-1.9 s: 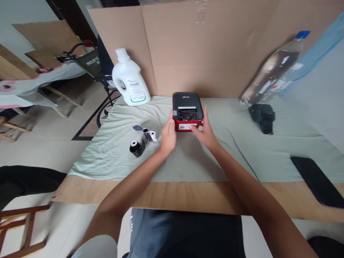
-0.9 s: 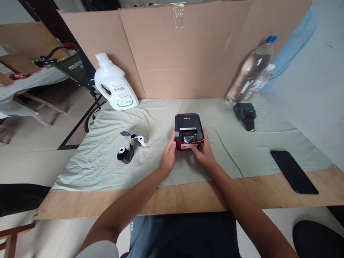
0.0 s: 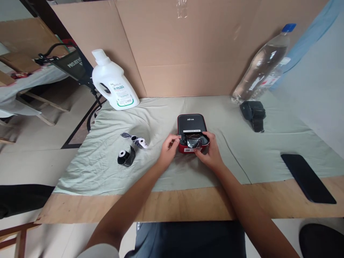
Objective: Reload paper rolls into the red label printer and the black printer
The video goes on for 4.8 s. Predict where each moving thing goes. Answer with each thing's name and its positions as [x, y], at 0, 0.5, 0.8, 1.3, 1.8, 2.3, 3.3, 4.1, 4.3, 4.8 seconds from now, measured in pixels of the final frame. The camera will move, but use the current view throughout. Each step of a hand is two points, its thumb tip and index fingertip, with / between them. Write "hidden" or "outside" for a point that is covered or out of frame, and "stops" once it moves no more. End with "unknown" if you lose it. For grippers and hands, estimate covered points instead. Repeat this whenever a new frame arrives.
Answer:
thin black paper roll with loose tail: hidden hidden hidden hidden hidden hidden hidden [134, 116] [137, 122] [140, 123]
left hand: [179, 137]/[181, 140] [179, 137]/[180, 143] [178, 139]/[181, 140] [178, 140]/[182, 137] [177, 142]/[182, 136] [178, 143]/[182, 137] [176, 142]/[182, 136] [181, 138]/[185, 134] stops
right hand: [195, 149]/[201, 134] [195, 149]/[201, 133] [194, 149]/[201, 133] [194, 148]/[201, 132] [204, 144]/[202, 130] [209, 143]/[202, 127] [192, 133]/[190, 132] [140, 120]/[140, 113] [143, 124]/[143, 117] [114, 156]/[124, 153]

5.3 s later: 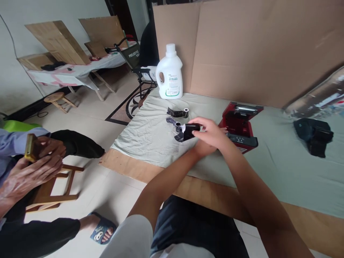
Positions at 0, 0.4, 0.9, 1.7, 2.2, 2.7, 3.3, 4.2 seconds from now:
thick black paper roll: [189, 131] [245, 122] [239, 134] [239, 137] hidden hidden hidden hidden
left hand: [220, 131]/[221, 128] [223, 144]/[228, 137] [226, 150]/[231, 149] [226, 152]/[232, 150] [224, 147]/[225, 148] [224, 143]/[222, 146] stops
right hand: [195, 131]/[187, 125] [245, 125]/[242, 124] [238, 131]/[231, 126] [263, 109]/[253, 111] [253, 130]/[246, 123] [254, 130]/[245, 122] [252, 130]/[245, 122] [250, 132]/[245, 124]

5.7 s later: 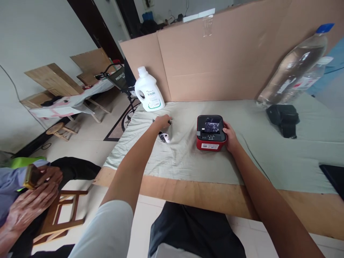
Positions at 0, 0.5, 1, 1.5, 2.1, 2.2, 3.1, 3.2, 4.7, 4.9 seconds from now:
red and black label printer: [211, 133] [211, 133] [211, 132] [208, 129] [156, 112] stops
small black printer: [283, 117] [283, 117] [283, 117] [283, 117] [283, 117] [283, 117] [283, 117] [283, 117] [209, 132] [210, 132]
thin black paper roll with loose tail: [169, 121] [142, 135] [138, 146] stops
left hand: [169, 124]/[172, 119] [151, 127]/[143, 132] [152, 133]/[149, 130] [202, 128]/[200, 128] [151, 112]/[153, 112] [151, 112]/[152, 113] [166, 161]/[165, 151] [166, 161]/[165, 151] [166, 164]/[166, 153] [166, 164]/[165, 155]
right hand: [221, 129]/[220, 121] [221, 129]/[220, 121] [223, 138]/[222, 127] [206, 143]/[214, 123] [156, 120]/[159, 106] [154, 120]/[157, 107] [288, 127]/[319, 122] [282, 126]/[322, 118] [200, 133]/[215, 122] [208, 128]/[219, 120]

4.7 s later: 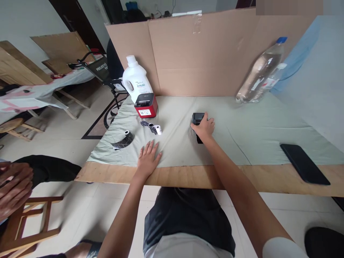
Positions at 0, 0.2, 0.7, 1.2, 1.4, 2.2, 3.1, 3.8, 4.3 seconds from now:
left hand: [159, 153]/[158, 143] [159, 153]/[158, 145] [189, 118]/[189, 116] [193, 120]/[192, 119] [192, 121]/[192, 120] [192, 118]/[194, 119] [194, 113]/[193, 109] [199, 120]/[202, 118] [198, 117]/[205, 116]
right hand: [190, 124]/[204, 114] [198, 118]/[207, 111] [206, 120]/[204, 116] stops

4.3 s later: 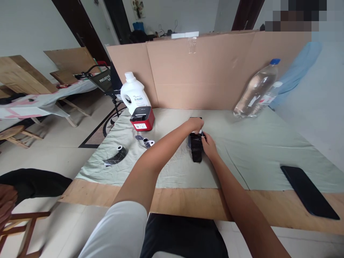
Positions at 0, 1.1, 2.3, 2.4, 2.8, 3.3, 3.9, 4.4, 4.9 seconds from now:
small black printer: [195, 141] [196, 136] [196, 136] [196, 136] [196, 136] [195, 137] [189, 135] stops
thin black paper roll with loose tail: [121, 153] [121, 153] [121, 153] [121, 153] [117, 151] [117, 151] [170, 143] [190, 130] [194, 133]
small black paper roll with white core: [198, 132] [126, 146] [131, 148] stops
left hand: [193, 133]/[200, 132] [131, 145]/[126, 143] [135, 150]/[132, 144] [135, 148]/[129, 142] [121, 154]/[116, 148] [120, 154]/[115, 150] [168, 149]/[165, 141] [188, 139]/[186, 133] [195, 146]/[196, 144]
right hand: [201, 136]/[200, 132] [202, 136]/[201, 131] [202, 137]/[201, 132] [202, 137]/[201, 132] [202, 137]/[201, 132] [202, 137]/[201, 132] [173, 143]/[171, 141] [193, 128]/[189, 123] [198, 131]/[192, 127]

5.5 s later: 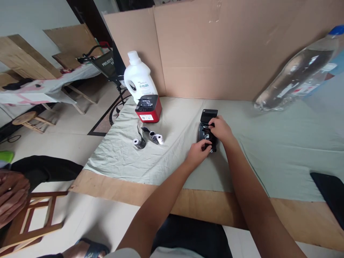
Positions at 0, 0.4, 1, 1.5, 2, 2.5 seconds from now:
small black printer: [207, 133] [210, 133] [211, 139] [203, 137] [204, 146] [238, 146]
left hand: [210, 146]/[212, 145] [210, 146]/[213, 145] [211, 148]/[214, 147] [212, 148]/[216, 148] [203, 141]/[202, 130] [213, 142]/[210, 126]
right hand: [211, 126]/[208, 124] [209, 123]/[216, 113] [211, 127]/[208, 123] [208, 131]/[206, 122] [210, 130]/[213, 120] [230, 131]/[223, 123]

